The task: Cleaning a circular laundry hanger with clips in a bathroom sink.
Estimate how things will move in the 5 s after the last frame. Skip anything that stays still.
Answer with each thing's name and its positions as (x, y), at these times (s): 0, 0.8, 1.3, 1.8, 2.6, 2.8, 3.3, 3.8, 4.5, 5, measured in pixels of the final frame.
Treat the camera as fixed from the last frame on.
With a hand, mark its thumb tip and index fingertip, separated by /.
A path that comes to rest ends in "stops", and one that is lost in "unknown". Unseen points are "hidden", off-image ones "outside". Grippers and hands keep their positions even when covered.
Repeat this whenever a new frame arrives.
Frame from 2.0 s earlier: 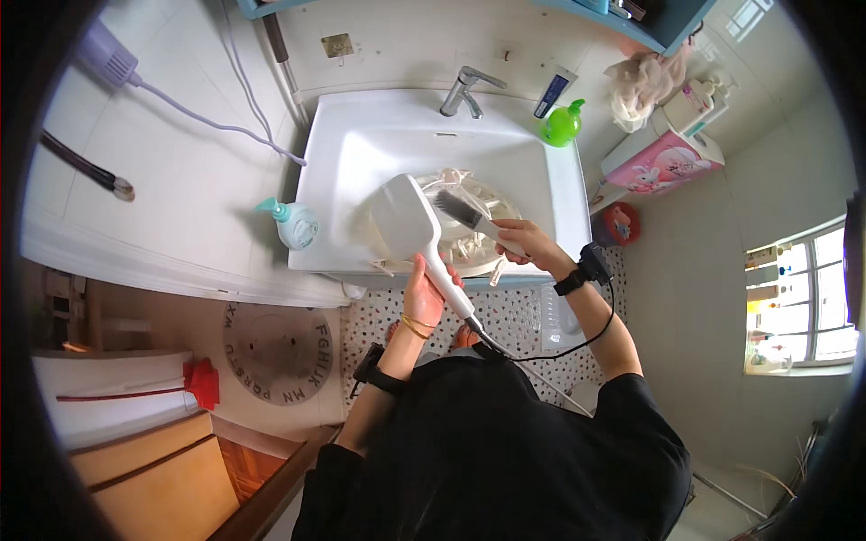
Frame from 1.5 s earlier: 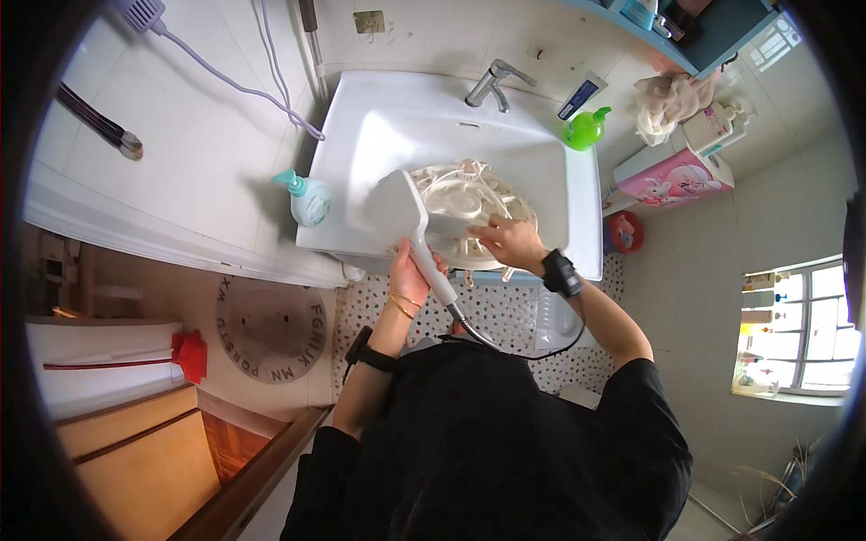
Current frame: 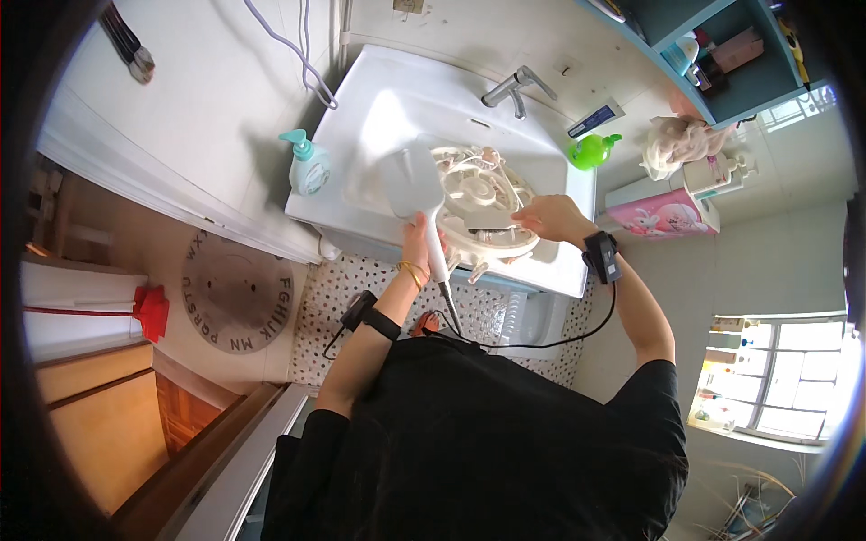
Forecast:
white handheld shower head: (425, 208) (427, 208) (427, 206) (426, 209) (415, 211) (418, 211) (415, 210) (393, 210) (383, 216) (392, 222)
white scrub brush with dark bristles: (502, 219) (510, 201) (508, 196) (476, 209) (497, 224) (458, 197) (453, 183) (493, 217) (421, 218) (425, 214)
left hand: (420, 210)/(430, 221) (423, 211)/(431, 219) (422, 212)/(432, 220) (414, 213)/(430, 219) (409, 214)/(425, 221) (407, 213)/(426, 224) (404, 217)/(423, 225) (382, 216)/(406, 225) (370, 224)/(398, 231) (378, 230)/(405, 238)
right hand: (517, 221)/(511, 217) (531, 206)/(523, 201) (532, 205)/(524, 198) (494, 212)/(483, 205) (517, 231)/(509, 222) (474, 204)/(469, 194) (467, 191)/(465, 187) (495, 234)/(498, 228) (444, 243)/(443, 234) (440, 248)/(442, 240)

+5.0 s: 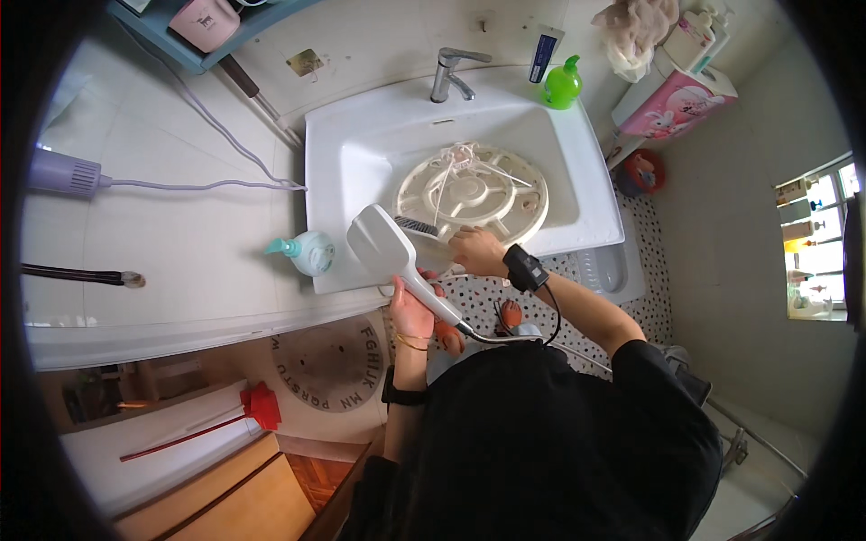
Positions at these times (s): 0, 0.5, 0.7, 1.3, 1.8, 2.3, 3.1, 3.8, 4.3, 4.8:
white handheld shower head: (401, 264) (404, 261) (414, 261) (400, 259) (397, 256) (399, 257) (402, 252) (399, 255) (401, 242) (407, 242)
white scrub brush with dark bristles: (433, 237) (489, 226) (514, 214) (503, 188) (455, 233) (449, 241) (472, 225) (472, 218) (437, 190) (436, 185)
left hand: (392, 278)/(419, 271) (396, 279)/(425, 269) (404, 275)/(434, 269) (391, 270)/(419, 267) (390, 264)/(417, 260) (394, 263)/(415, 257) (394, 259)/(418, 254) (390, 260)/(415, 253) (390, 248)/(416, 244) (393, 245)/(415, 236)
right hand: (461, 260)/(460, 251) (525, 239)/(515, 228) (546, 221)/(537, 211) (529, 218)/(529, 211) (483, 237)/(473, 229) (471, 247)/(464, 237) (495, 236)/(484, 221) (495, 231)/(487, 217) (453, 205)/(448, 192) (454, 178)/(455, 174)

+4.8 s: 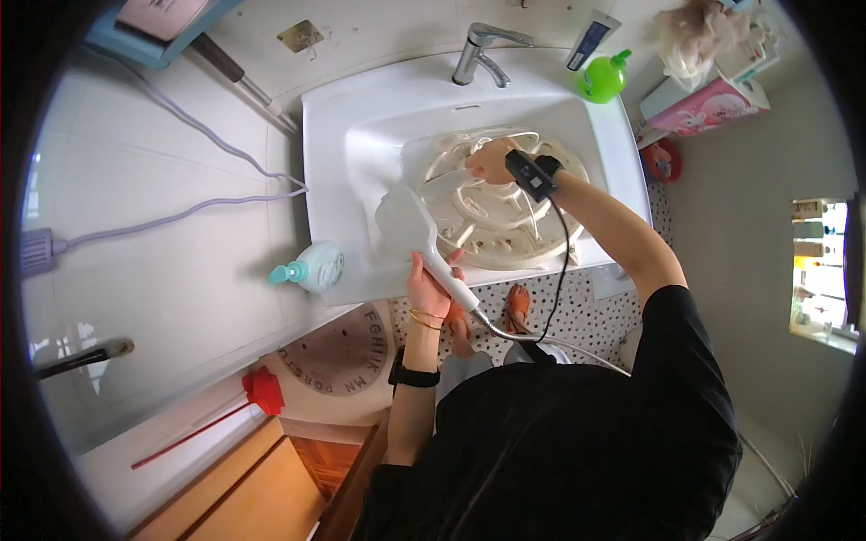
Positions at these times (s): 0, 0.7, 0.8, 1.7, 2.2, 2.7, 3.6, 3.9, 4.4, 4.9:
white scrub brush with dark bristles: (455, 180) (438, 171) (437, 171) (425, 173) (446, 140) (412, 171) (424, 175) (442, 138) (439, 179) (434, 178)
left hand: (408, 251)/(432, 239) (423, 247)/(449, 237) stops
right hand: (477, 173)/(476, 168) (438, 159)/(441, 154) (432, 169)/(435, 166) (436, 163)/(439, 163) (455, 121)/(461, 117) (436, 165)/(440, 164) (439, 158)/(443, 160) (441, 114)/(442, 110) (434, 153)/(438, 150) (441, 156)/(442, 150)

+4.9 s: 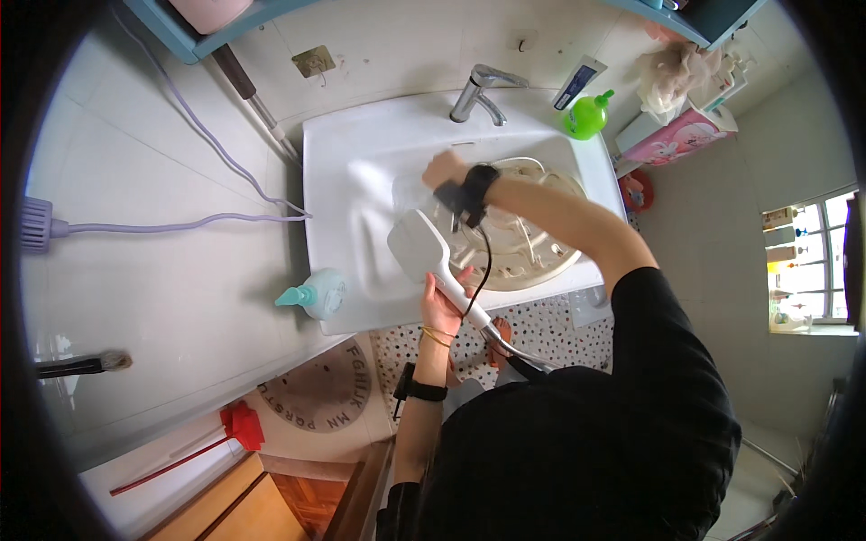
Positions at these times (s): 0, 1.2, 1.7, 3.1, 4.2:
white handheld shower head: (434, 266) (432, 266) (435, 264) (462, 261) (426, 283)
white scrub brush with dark bristles: (434, 207) (439, 200) (450, 190) (527, 245) (457, 255)
round cream laundry hanger with clips: (511, 226) (511, 226) (511, 226) (523, 222) (484, 242)
left hand: (425, 272)/(447, 260) (423, 273)/(443, 260) (426, 270)/(448, 258) (447, 265)/(482, 267) (414, 294)/(449, 285)
right hand: (442, 186)/(442, 180) (458, 194)/(460, 192) (470, 176)/(469, 172) (565, 239)/(560, 230) (472, 272)/(477, 245)

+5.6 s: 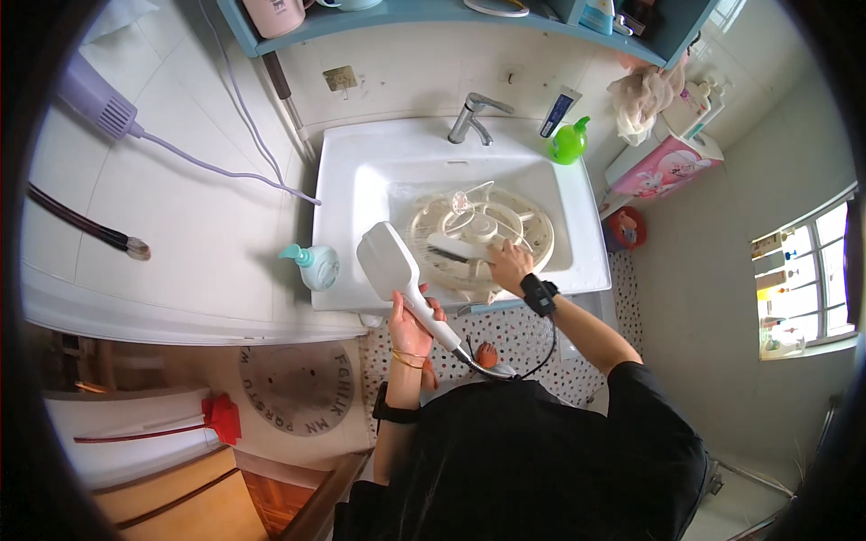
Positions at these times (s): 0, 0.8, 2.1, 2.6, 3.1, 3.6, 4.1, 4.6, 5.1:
white handheld shower head: (403, 283) (416, 281) (423, 277) (430, 277) (471, 260) (496, 254) (549, 239) (553, 237) (557, 243)
white scrub brush with dark bristles: (463, 250) (464, 271) (448, 266) (483, 253) (505, 236) (519, 231) (577, 241) (597, 221) (582, 222)
round cream laundry hanger with clips: (480, 241) (471, 246) (464, 236) stops
left hand: (391, 292)/(426, 286) (404, 289)/(440, 286) (410, 286)/(447, 284) (415, 286)/(452, 282) (456, 265)/(490, 271) (482, 257)/(512, 266) (536, 235)/(557, 254) (544, 234)/(562, 250) (548, 243)/(567, 256)
right hand: (491, 263)/(492, 248) (486, 274)/(487, 259) (453, 269)/(461, 254) (495, 259)/(491, 240) (501, 245)/(501, 251) (497, 239)/(489, 235) (565, 259)/(564, 247) (574, 247)/(580, 233) (543, 225)/(528, 229)

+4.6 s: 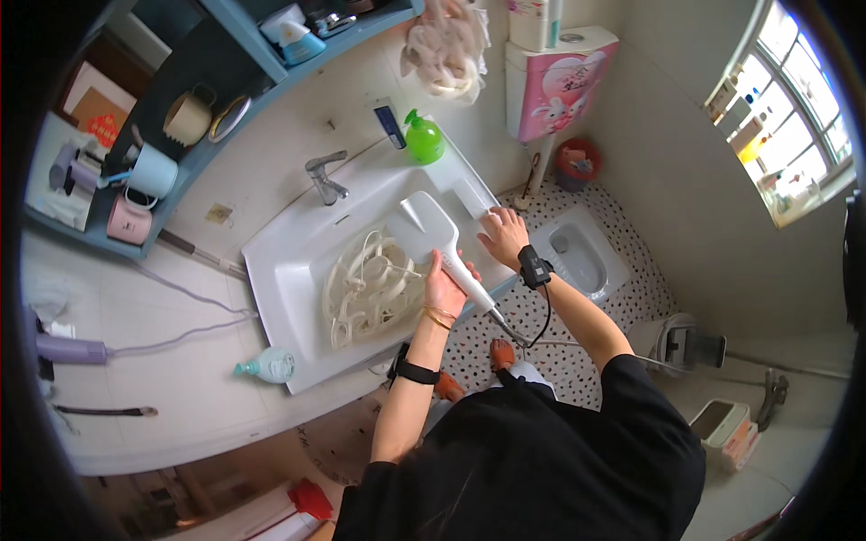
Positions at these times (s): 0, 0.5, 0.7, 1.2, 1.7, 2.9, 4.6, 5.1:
white handheld shower head: (442, 246) (443, 253) (436, 262) (438, 263) (435, 264) (425, 258) (425, 218) (423, 222)
white scrub brush with dark bristles: (476, 207) (457, 219) (457, 219) (457, 219) (457, 219) (457, 219) hidden hidden
left hand: (430, 250)/(460, 253) (432, 259)/(462, 258) (428, 263)/(455, 264) (433, 264)/(451, 263) (427, 270)/(453, 270) (410, 262)/(442, 256) (424, 217)/(443, 209) (408, 218)/(429, 211)
right hand: (486, 234)/(484, 218) (453, 227)/(442, 238) (445, 202)/(433, 211) (403, 254)/(386, 244) (431, 221)/(422, 231) (430, 180)/(416, 188) (559, 262)/(557, 257) (757, 353)/(757, 358)

